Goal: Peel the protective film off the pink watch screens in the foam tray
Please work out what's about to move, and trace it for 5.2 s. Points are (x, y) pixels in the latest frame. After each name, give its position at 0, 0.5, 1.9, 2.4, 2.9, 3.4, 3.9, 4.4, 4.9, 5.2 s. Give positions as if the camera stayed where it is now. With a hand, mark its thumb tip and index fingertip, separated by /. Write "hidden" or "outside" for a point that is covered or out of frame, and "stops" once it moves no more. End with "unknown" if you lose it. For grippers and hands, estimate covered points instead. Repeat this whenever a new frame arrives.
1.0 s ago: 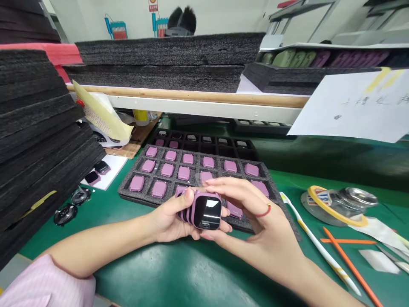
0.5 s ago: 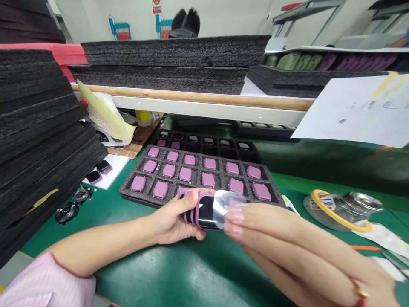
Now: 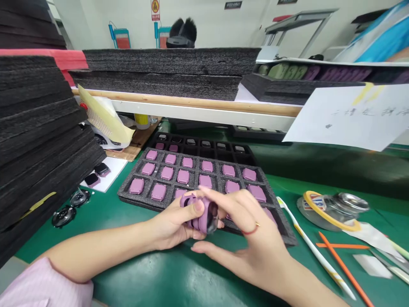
stack of pink watches: (190, 211) (186, 211) (181, 190) (184, 207) (184, 211) (182, 212) (183, 213) (185, 211) (183, 213) (182, 187)
pink watch with black screen: (207, 216) (207, 215) (243, 154) (237, 158) (237, 158) (237, 158) (237, 158) (237, 158) (237, 158) hidden
pink watch with black screen: hidden hidden (191, 191) (198, 206) (202, 211) (201, 213) (202, 213) (202, 218) (203, 216) (230, 160)
clear protective film: hidden hidden hidden hidden (210, 175) (193, 180) (208, 214) (209, 225) hidden hidden
left hand: (204, 200)/(213, 206) (194, 190)/(216, 207) (197, 181)/(196, 182) (199, 181)/(208, 201) (198, 183)/(214, 204) (201, 184)/(215, 208) (197, 182)/(214, 205) (204, 193)/(210, 212) (203, 185)/(215, 217) (203, 184)/(195, 186)
right hand: (198, 232)/(201, 193) (205, 225)/(208, 197) (236, 148)/(236, 144) (199, 218)/(208, 213) (212, 214)/(218, 190) (193, 240)/(198, 193) (243, 240)/(216, 223) (195, 228)/(196, 192) (199, 228)/(199, 195) (222, 165)/(226, 151)

